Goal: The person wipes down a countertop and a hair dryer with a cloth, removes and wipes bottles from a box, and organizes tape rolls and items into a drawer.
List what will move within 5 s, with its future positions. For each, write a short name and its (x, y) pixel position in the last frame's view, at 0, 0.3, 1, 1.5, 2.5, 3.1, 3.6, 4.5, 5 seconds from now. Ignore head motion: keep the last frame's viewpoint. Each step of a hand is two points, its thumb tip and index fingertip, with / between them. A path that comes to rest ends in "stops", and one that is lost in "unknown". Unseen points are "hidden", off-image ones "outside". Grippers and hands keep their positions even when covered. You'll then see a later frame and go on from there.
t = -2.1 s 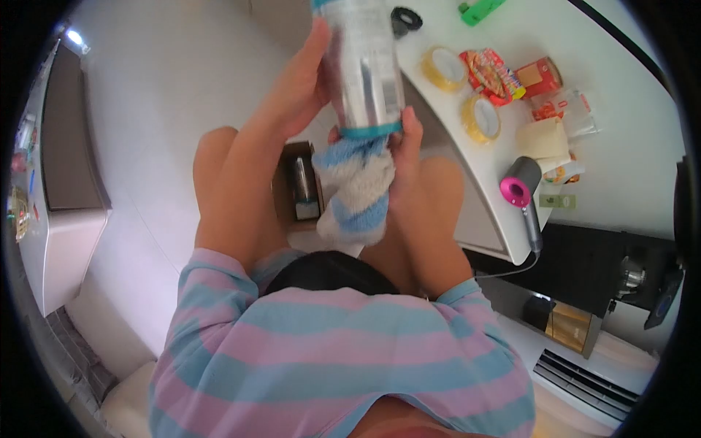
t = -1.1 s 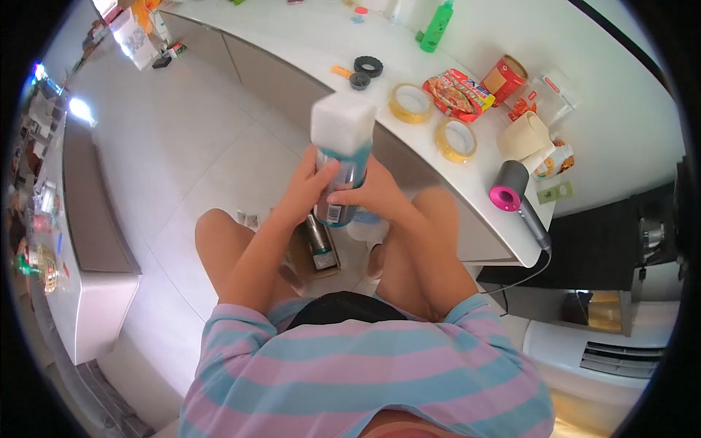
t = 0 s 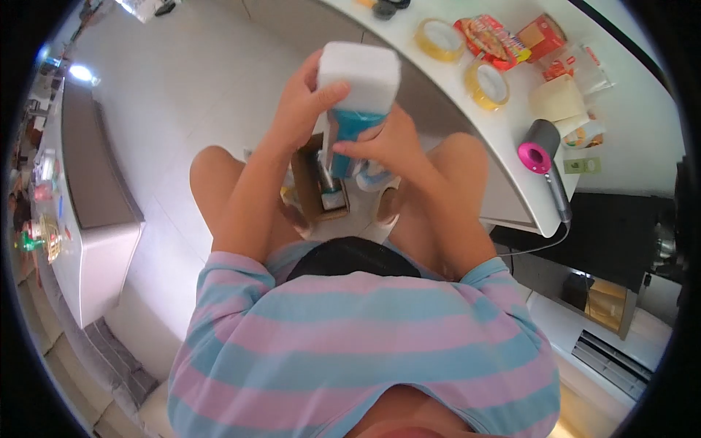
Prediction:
teal and silver shampoo bottle with foam cap: (354, 115) (431, 84) (406, 102) (408, 102) (440, 45) outside outside stops
teal and silver shampoo bottle with foam cap: (328, 181) (328, 181) (330, 169) (325, 165) (226, 162) (227, 153) (271, 143) (309, 102) (294, 97)
blue and white cloth: (375, 175) (393, 154) (394, 145) (400, 170) (408, 129) (400, 70) (349, 112) (357, 179) (345, 178)
left hand: (334, 78)/(342, 55) (312, 112)/(314, 116) (340, 170)/(321, 175) (335, 158)/(319, 165) (207, 146)/(266, 136) (210, 148)/(271, 135) (246, 123)/(304, 130) (318, 142)/(319, 126) (298, 141)/(316, 124)
right hand: (340, 150)/(359, 102) (416, 99)/(426, 88) (390, 121)/(407, 98) (390, 124)/(401, 104) (408, 55)/(448, 46) outside (337, 120)/(328, 67) (323, 114)/(322, 116) (324, 122)/(320, 111)

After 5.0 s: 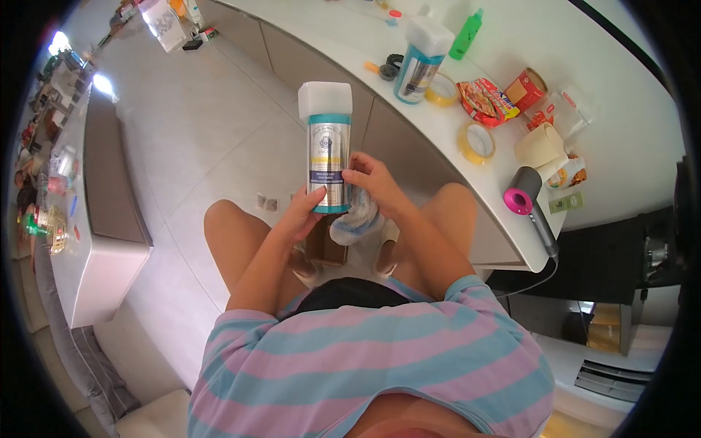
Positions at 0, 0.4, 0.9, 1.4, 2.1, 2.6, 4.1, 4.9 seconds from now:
teal and silver shampoo bottle with foam cap: (328, 150) (326, 151) (324, 151) (326, 153) (325, 156) (321, 146) (361, 164) (307, 183)
blue and white cloth: (357, 219) (363, 215) (364, 217) (358, 214) (361, 213) (357, 214) hidden (383, 224)
left hand: (322, 186)/(335, 175) (310, 183)/(330, 174) (310, 182)/(332, 174) (321, 199)/(331, 177) (328, 216)/(333, 180) (348, 208)/(318, 163) (359, 225)/(368, 204) (296, 171)/(319, 174)
right hand: (343, 172)/(339, 163) (344, 173)/(339, 162) (344, 169)/(337, 160) (352, 168)/(340, 160) (354, 169)/(340, 161) (343, 173)/(346, 148) (393, 193)/(340, 170) (336, 186)/(340, 162)

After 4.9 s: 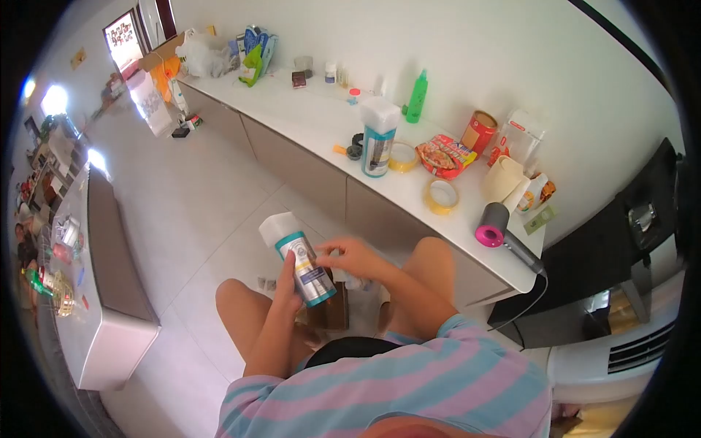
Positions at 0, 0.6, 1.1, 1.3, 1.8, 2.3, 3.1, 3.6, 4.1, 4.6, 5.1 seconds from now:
teal and silver shampoo bottle with foam cap: (378, 140) (376, 137) (339, 191) (323, 202) (312, 218) (326, 124) (332, 96) hidden hidden hidden (320, 140)
teal and silver shampoo bottle with foam cap: (299, 261) (229, 289) (241, 268) (244, 268) (264, 265) (265, 159) (343, 76) hidden hidden hidden (303, 142)
blue and white cloth: (367, 285) (379, 212) (367, 236) (345, 285) (332, 260) (331, 190) (335, 168) (338, 165) (357, 275) (370, 318) (386, 229)
left hand: (288, 252)/(308, 252) (239, 255)/(281, 239) (258, 251)/(281, 236) (252, 246)/(285, 234) (260, 251)/(275, 250) (271, 192)/(249, 184) (313, 115)/(297, 106) (296, 175)/(291, 169) (317, 314)/(311, 314) (309, 306)/(305, 297) (295, 307)/(296, 305)
right hand: (322, 260)/(323, 240) (362, 150)/(387, 141) (346, 189)/(338, 194) (334, 188)/(319, 193) (310, 219)/(310, 224) (313, 141)/(328, 134) (318, 119)/(338, 108) (342, 114)/(359, 100) (340, 240)/(349, 226) (360, 299)/(362, 301) (402, 200)/(423, 180)

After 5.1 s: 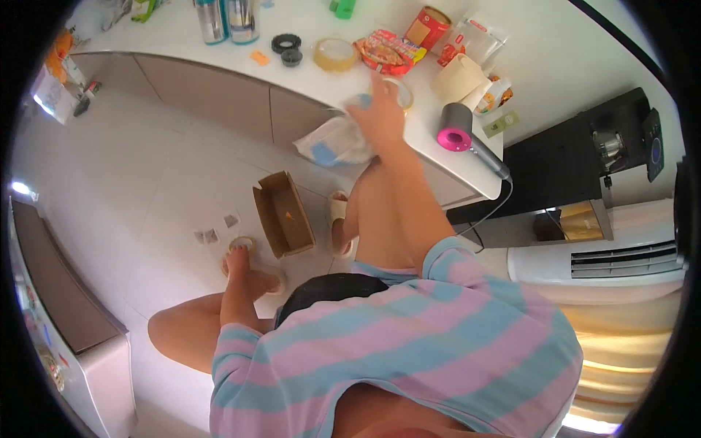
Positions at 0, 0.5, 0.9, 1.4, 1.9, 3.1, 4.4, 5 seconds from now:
blue and white cloth: (334, 142) (351, 149) (279, 254) (313, 257) (316, 112) (332, 242) (346, 218) (349, 220)
yellowish tape roll: (398, 95) (355, 98) (258, 221) (258, 229) (227, 235) (287, 196) hidden hidden
yellowish tape roll: (335, 54) (335, 54) (335, 54) (335, 54) (330, 51) (302, 193) hidden hidden
plastic-wrapped yellow tape rolls: (241, 249) (235, 221) (248, 232) (257, 235) (244, 225) (280, 196) (293, 206) (293, 206)
black plastic rings: (288, 48) (288, 48) (288, 48) (288, 48) (288, 48) hidden (323, 37) (292, 188)
left hand: (243, 254)/(243, 250) (218, 231)/(221, 234) (237, 244)/(245, 237) (257, 244)/(246, 222) (225, 239)/(228, 220) (306, 209)/(281, 195) (312, 58)/(296, 39) (287, 190)/(279, 194)
right hand: (350, 103)/(375, 78) (356, 118)/(362, 104) (269, 246)/(266, 232) (278, 208)/(278, 191) (315, 65)/(327, 50) (316, 224)/(310, 204) (335, 215)/(327, 197) (343, 191)/(338, 179)

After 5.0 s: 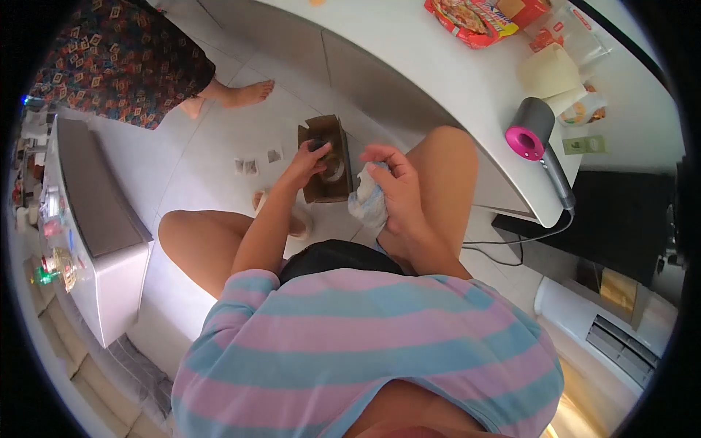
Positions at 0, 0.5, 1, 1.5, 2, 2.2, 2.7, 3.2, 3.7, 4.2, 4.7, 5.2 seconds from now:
blue and white cloth: (368, 200) (363, 201) (362, 208) (394, 147) (357, 220) (348, 224) (320, 234) (296, 220) (290, 247) (315, 179) (175, 203) (274, 119)
teal cardboard box: (325, 160) (325, 157) (306, 140) (313, 206) (276, 237) (298, 245) (348, 181) (316, 145) (302, 163) (264, 165) (193, 182) (308, 185)
plastic-wrapped yellow tape rolls: (330, 168) (330, 168) (316, 148) (299, 209) (267, 217) hidden hidden hidden (313, 151) (333, 152) (356, 154) (381, 156)
black plastic rings: (318, 147) (334, 138) (328, 132) hidden hidden hidden hidden hidden (279, 169) hidden hidden hidden
left hand: (327, 143)/(321, 144) (325, 187)/(326, 186) (306, 175)/(310, 169) (275, 245)/(279, 240) (245, 271)/(254, 264) (250, 276)/(259, 256) (297, 229)/(296, 204) (263, 182)/(275, 174) (288, 193)/(288, 188) (335, 208)/(336, 192) (145, 188)/(142, 167) (271, 131)/(293, 125)
right hand: (370, 166)/(369, 150) (357, 172)/(353, 158) (356, 174)/(357, 156) (320, 154)/(322, 96) (328, 153)/(312, 152) (320, 158)/(302, 156) (327, 182)/(307, 178) (300, 238)/(294, 218) (286, 256)/(297, 210) (292, 138)/(289, 123) (268, 125)/(272, 103) (405, 207)/(385, 186)

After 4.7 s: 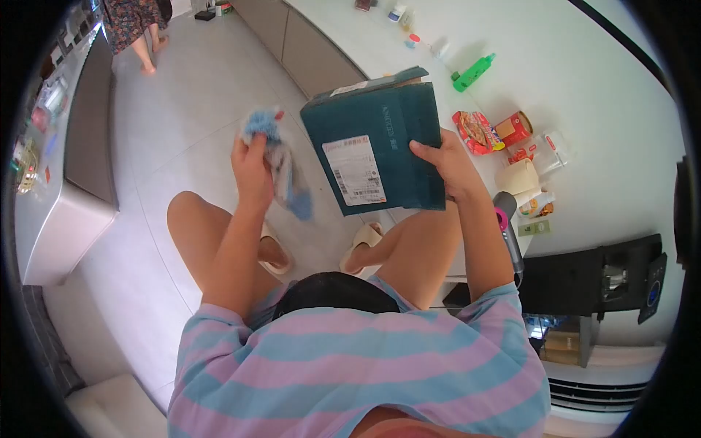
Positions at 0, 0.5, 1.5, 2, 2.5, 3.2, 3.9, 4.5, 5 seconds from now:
blue and white cloth: (276, 159) (365, 148) hidden hidden hidden (264, 155) (252, 190) (275, 187) (287, 190)
teal cardboard box: (376, 145) (415, 185) (429, 216) (406, 256) (381, 295) (447, 112) (370, 208) (379, 220) (379, 220)
plastic-wrapped yellow tape rolls: (412, 189) (429, 195) (424, 221) (406, 253) (389, 284) (438, 125) (370, 219) (376, 225) (376, 225)
black plastic rings: hidden hidden (384, 229) (369, 260) (353, 288) (420, 97) (361, 205) (372, 208) (372, 208)
left hand: (261, 129)/(263, 112) (365, 153)/(371, 158) unknown
right hand: (410, 144)/(405, 135) (446, 221)/(440, 205) (429, 290)/(426, 268) (426, 297)/(443, 279) (438, 273)/(444, 238) (491, 143)/(494, 140) (402, 218)/(405, 216) (385, 239)/(389, 232) (401, 230)/(406, 208)

